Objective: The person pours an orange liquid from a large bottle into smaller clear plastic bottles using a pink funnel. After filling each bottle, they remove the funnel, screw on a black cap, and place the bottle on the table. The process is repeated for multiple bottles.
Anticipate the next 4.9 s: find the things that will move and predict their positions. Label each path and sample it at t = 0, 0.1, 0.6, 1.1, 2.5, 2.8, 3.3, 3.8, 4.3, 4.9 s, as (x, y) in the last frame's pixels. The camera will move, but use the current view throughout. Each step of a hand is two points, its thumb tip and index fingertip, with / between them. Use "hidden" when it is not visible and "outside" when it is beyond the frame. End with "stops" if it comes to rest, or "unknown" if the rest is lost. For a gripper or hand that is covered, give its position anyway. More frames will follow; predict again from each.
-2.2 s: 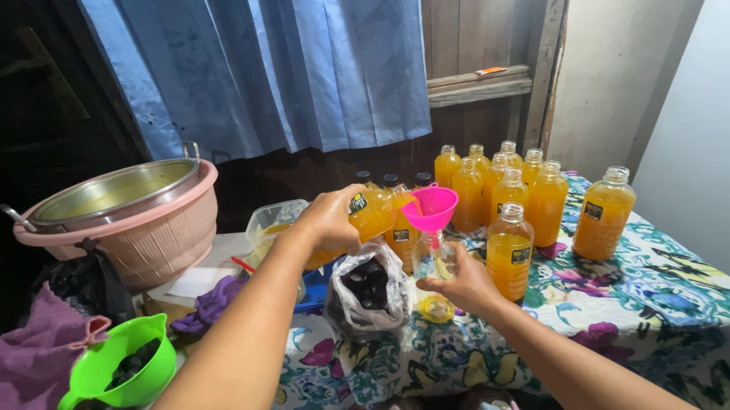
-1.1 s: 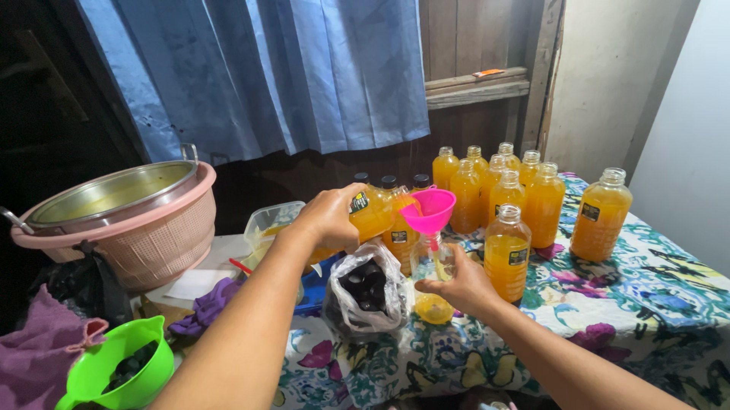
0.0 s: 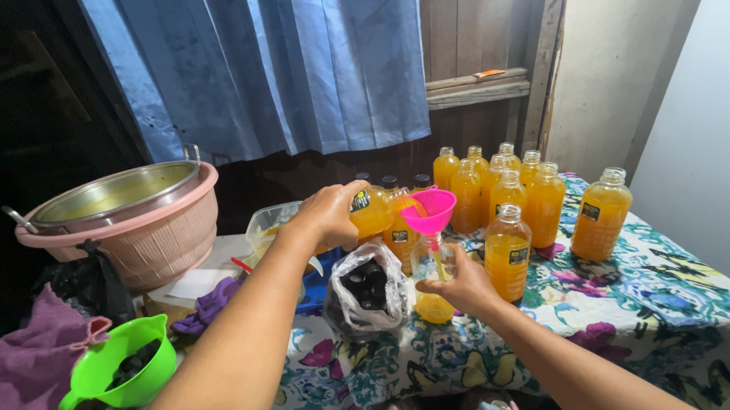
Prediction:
clear labelled plastic juice bottle: (351, 221) (352, 221) (350, 218) (351, 216) (348, 211) (348, 210) (348, 208) (348, 206) stops
left hand: (347, 242)/(366, 184) (347, 241)/(367, 184) (347, 238)/(366, 181) (349, 233)/(366, 178) (344, 224)/(364, 177) (346, 224)/(366, 176) (344, 224)/(366, 177) (338, 223)/(365, 175) stops

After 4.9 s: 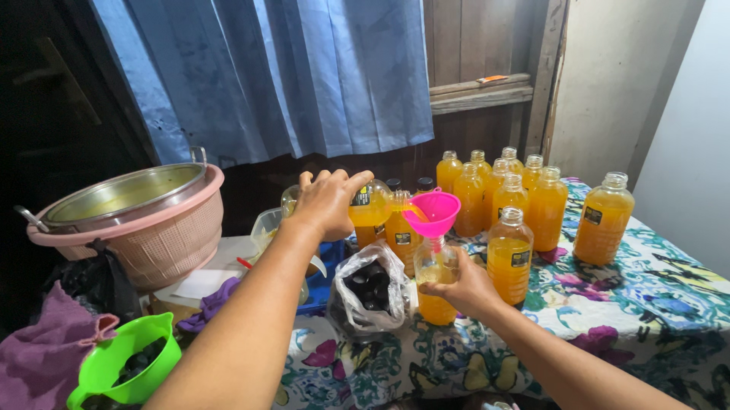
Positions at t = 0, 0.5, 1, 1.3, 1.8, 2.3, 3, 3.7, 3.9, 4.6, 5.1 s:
clear labelled plastic juice bottle: (350, 204) (350, 201) (350, 200) (350, 200) (349, 198) (350, 196) (351, 192) (352, 189) (352, 188) (358, 184) (364, 177)
left hand: (340, 222)/(370, 175) (340, 219)/(370, 171) (338, 218)/(372, 172) (338, 216)/(372, 170) (342, 212)/(374, 169) (339, 209)/(376, 170) (341, 204)/(381, 166) (348, 202)/(384, 165) (347, 196)/(387, 164) (351, 190)/(397, 164) (353, 187)/(403, 162)

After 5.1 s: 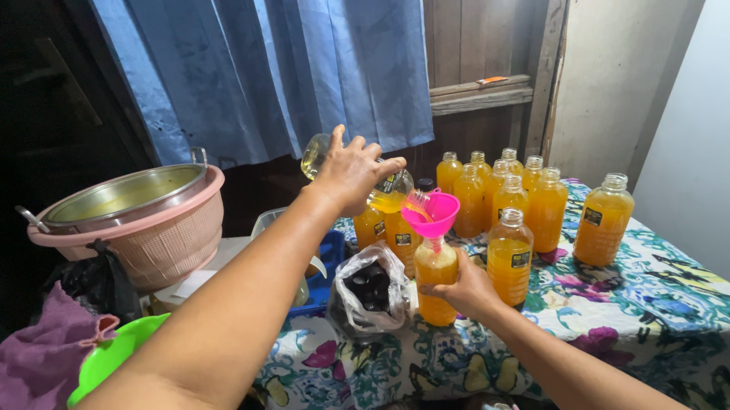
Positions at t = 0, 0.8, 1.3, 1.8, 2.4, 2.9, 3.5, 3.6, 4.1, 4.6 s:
clear labelled plastic juice bottle: (364, 179) (377, 175) (385, 170) (394, 162) (401, 161) (401, 162) (386, 166) (381, 167) (348, 185) (322, 260)
left hand: (353, 189)/(403, 164) (378, 179)/(424, 171) (394, 176)/(429, 173) (413, 172)/(437, 180) (420, 181)/(445, 186) (415, 182)/(447, 189) (383, 178)/(433, 161) (376, 183)/(420, 154) (366, 221)/(320, 168) (344, 295)/(304, 245)
right hand: (424, 290)/(448, 250) (423, 290)/(448, 250) (424, 289)/(448, 248) (424, 289)/(448, 247) (425, 289)/(448, 247) (425, 288)/(449, 247) (427, 288)/(449, 246) (427, 288)/(451, 244) (440, 251)/(466, 226) (358, 264)/(373, 228)

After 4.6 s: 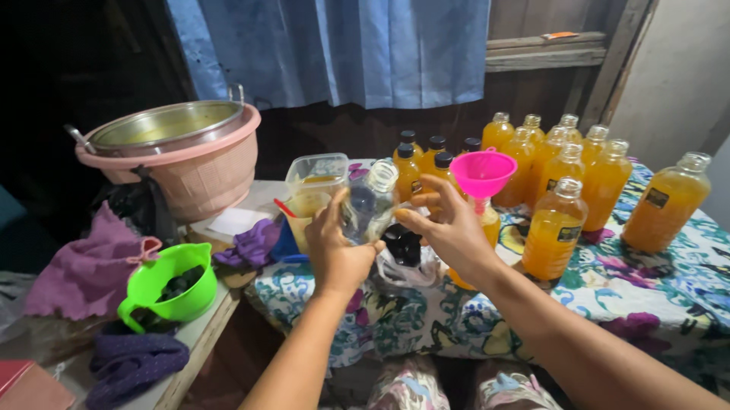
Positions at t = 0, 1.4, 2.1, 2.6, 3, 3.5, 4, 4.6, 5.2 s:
clear labelled plastic juice bottle: (367, 205) (234, 233) (221, 243) stops
pink plastic funnel: (481, 177) (481, 177) (481, 177) (481, 177) (481, 177) (475, 172) (496, 131) (329, 182) (307, 209)
left hand: (382, 243)/(349, 188) (239, 226)/(244, 232) (275, 266)/(287, 268) (448, 232)/(431, 215) (493, 219)/(451, 193) (480, 195)/(447, 162) (423, 190)/(406, 176) (306, 224)/(288, 211) (308, 224)/(293, 213)
right hand: (404, 214)/(421, 180) (323, 271)/(322, 245) (401, 217)/(395, 204) (547, 204)/(574, 186) (575, 228)/(627, 217) (499, 180)/(497, 162) (525, 142)/(521, 136) (349, 194)/(343, 190) (332, 210)/(324, 194)

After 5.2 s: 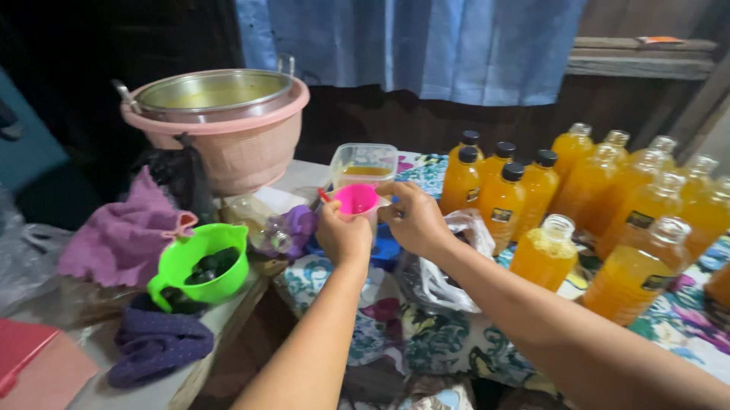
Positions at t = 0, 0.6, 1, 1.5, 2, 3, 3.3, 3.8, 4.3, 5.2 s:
clear labelled plastic juice bottle: (636, 274) (636, 274) (646, 270) (657, 269) (672, 260) (669, 249) (668, 246) stops
left hand: (353, 218)/(339, 204) (555, 255)/(514, 219) (577, 274)/(530, 226) (574, 265)/(532, 224) (575, 268)/(529, 217) stops
right hand: (385, 210)/(379, 190) (644, 216)/outside (607, 266)/(680, 249) (614, 272)/(673, 227) (619, 271)/(648, 200) (628, 273)/(636, 197) stops

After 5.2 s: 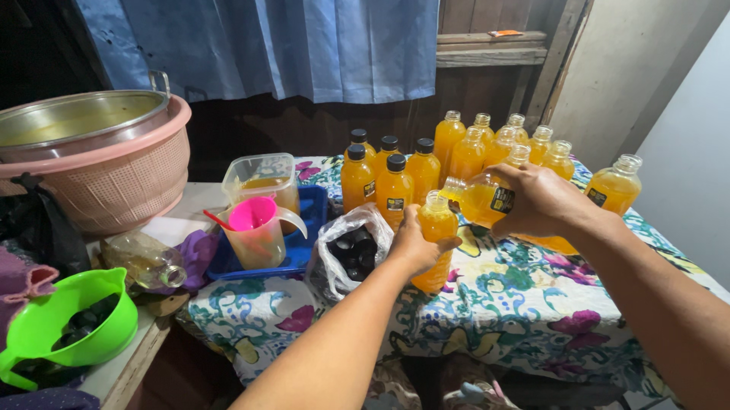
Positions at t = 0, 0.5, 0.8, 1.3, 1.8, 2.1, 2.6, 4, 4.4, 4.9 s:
clear labelled plastic juice bottle: (511, 211) (512, 211) (511, 211) (511, 211) (512, 210) (512, 211) (512, 210) (500, 221) (495, 233) (495, 234)
left hand: (459, 244)/(416, 205) (459, 244)/(416, 205) (460, 245)/(415, 204) (460, 245)/(416, 205) (459, 244)/(416, 205) (459, 245)/(415, 204) (460, 245)/(416, 205) (460, 243)/(416, 205) (429, 249)/(400, 201) (348, 253)/(347, 254)
right hand: (497, 238)/(488, 172) (498, 237)/(488, 172) (498, 237)/(487, 172) (497, 237)/(488, 172) (499, 236)/(488, 172) (499, 237)/(486, 172) (499, 238)/(486, 171) (480, 227)/(506, 190) (474, 237)/(513, 206) (477, 232)/(527, 208)

